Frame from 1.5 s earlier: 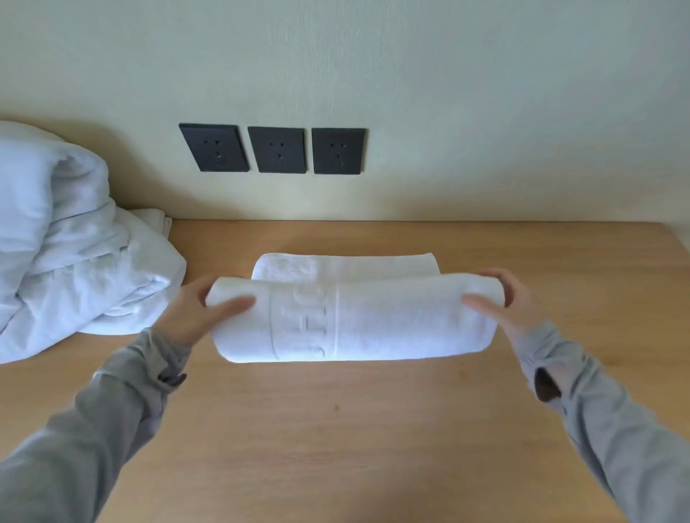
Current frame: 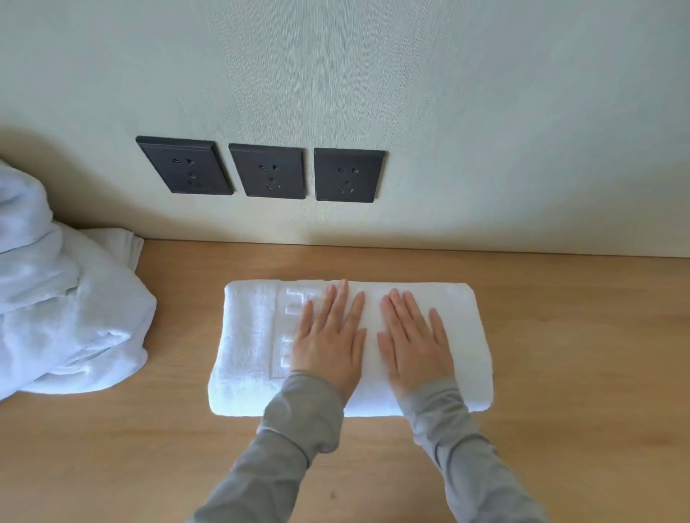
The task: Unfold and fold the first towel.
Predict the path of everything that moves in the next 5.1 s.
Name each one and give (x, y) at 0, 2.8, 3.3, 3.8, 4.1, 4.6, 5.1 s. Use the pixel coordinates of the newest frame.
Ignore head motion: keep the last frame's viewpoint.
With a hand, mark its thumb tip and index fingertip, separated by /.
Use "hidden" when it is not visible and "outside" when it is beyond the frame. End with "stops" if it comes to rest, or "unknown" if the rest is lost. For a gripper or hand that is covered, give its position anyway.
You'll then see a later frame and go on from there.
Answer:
folded white towel with embossed letters: (351, 347) (665, 341) outside (679, 293) (667, 287) stops
left hand: (362, 327)/(359, 286) (607, 342)/(590, 347) (688, 299)/(648, 307) (675, 293)/(634, 315) outside/(679, 256) outside outside/(688, 216)

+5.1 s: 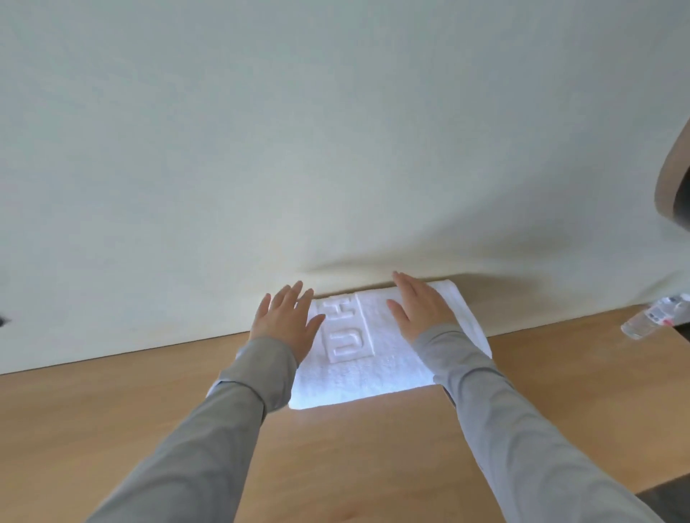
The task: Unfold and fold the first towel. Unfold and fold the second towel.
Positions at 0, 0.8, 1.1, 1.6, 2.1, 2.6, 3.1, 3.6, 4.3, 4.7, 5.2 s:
right hand: (391, 297)/(396, 269) outside unknown

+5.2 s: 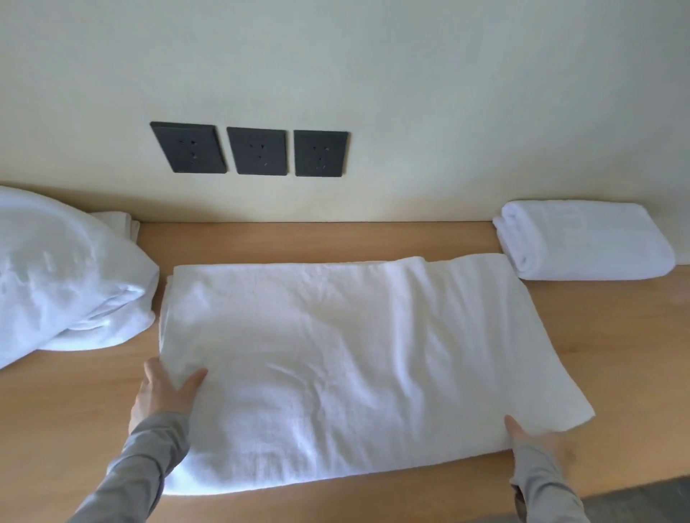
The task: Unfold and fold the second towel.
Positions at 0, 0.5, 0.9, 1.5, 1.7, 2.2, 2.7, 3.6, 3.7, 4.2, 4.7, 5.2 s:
plain white towel: (356, 367) (369, 360) (338, 333) (314, 305) (322, 303) (308, 304) (308, 309) (333, 317) (327, 317) (298, 336) (304, 363) (303, 366)
left hand: (203, 368)/(167, 369) (188, 359)/(158, 347) (194, 324)/(166, 310) (186, 297)/(187, 289) (177, 274)/(182, 273) (182, 287)/(178, 268) (180, 289)/(181, 277) (207, 287)/(192, 275) (210, 288)/(191, 277) (208, 272)/(205, 261) (209, 277)/(213, 268) (180, 352)/(177, 339)
right hand: (502, 418)/(534, 432) (307, 344)/(305, 324) (207, 282)/(204, 263) (204, 268)/(193, 266) (207, 269)/(204, 268) (186, 280)/(184, 283) (188, 273)/(186, 271) (221, 277)/(218, 277) (214, 275)/(209, 277) (210, 268)/(211, 267) (217, 276)/(215, 272) (255, 235)/(250, 226)

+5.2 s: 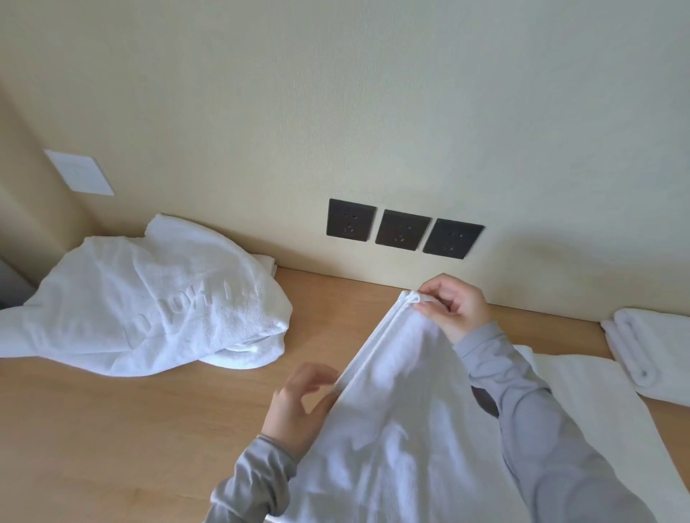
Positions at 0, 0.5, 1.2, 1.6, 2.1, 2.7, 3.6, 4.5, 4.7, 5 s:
plain white towel: (447, 437) (460, 403) (579, 221) (638, 146) outside outside (420, 438) (410, 438) (410, 438) (407, 428)
left hand: (330, 393)/(338, 383) (331, 401)/(323, 421) outside unknown
right hand: (413, 305)/(419, 299) (489, 261)/(498, 255) outside unknown

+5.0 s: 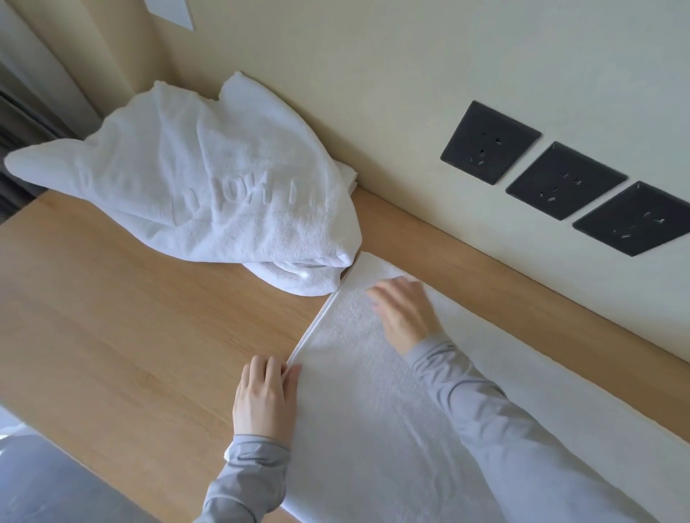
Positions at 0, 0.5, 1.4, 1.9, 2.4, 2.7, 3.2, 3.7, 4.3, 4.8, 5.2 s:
plain white towel: (453, 431) (444, 430) (481, 461) (481, 461) (481, 461) (481, 461) (481, 461) (481, 461) (488, 457) (509, 480) (482, 475)
left hand: (293, 365)/(282, 385) (283, 365)/(276, 392) (330, 392)/(310, 351) (330, 389)/(310, 351) (331, 390)/(309, 350) (335, 393)/(311, 350) (490, 470)/(465, 422) (527, 490)/(489, 431) (519, 489)/(491, 431) stops
right hand: (388, 308)/(373, 295) (351, 303)/(348, 297) (373, 305)/(370, 272) (430, 392)/(430, 352) (342, 468)/(347, 412) (496, 434)/(497, 394) (516, 480)/(508, 437) (596, 449)/(601, 408) outside outside outside

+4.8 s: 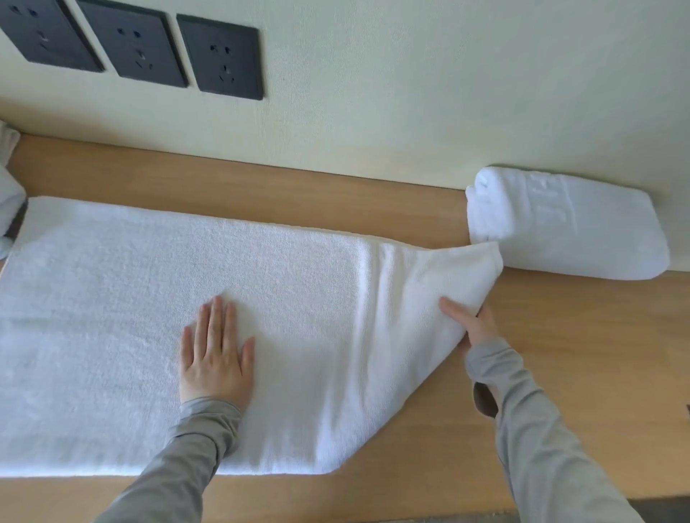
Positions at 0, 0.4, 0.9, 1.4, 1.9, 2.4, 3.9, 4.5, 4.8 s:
plain white towel: (232, 334) (239, 345) (236, 342) (236, 345) (239, 338) (239, 338) (311, 333) (308, 334) (292, 332)
left hand: (247, 337)/(225, 305) (249, 339)/(227, 306) (249, 339)/(227, 306) (249, 338)/(226, 307) (249, 339)/(227, 307) (251, 334)/(228, 307) (347, 238)/(342, 236) (344, 230)/(340, 230) (387, 267)/(365, 243)
right hand: (433, 303)/(444, 289) (463, 324)/(504, 317) (477, 417)/(500, 422) (497, 437)/(508, 444) (324, 384)/(332, 352) (477, 342)/(500, 327) (441, 253)/(445, 248) (439, 245)/(443, 242) (416, 287)/(402, 261)

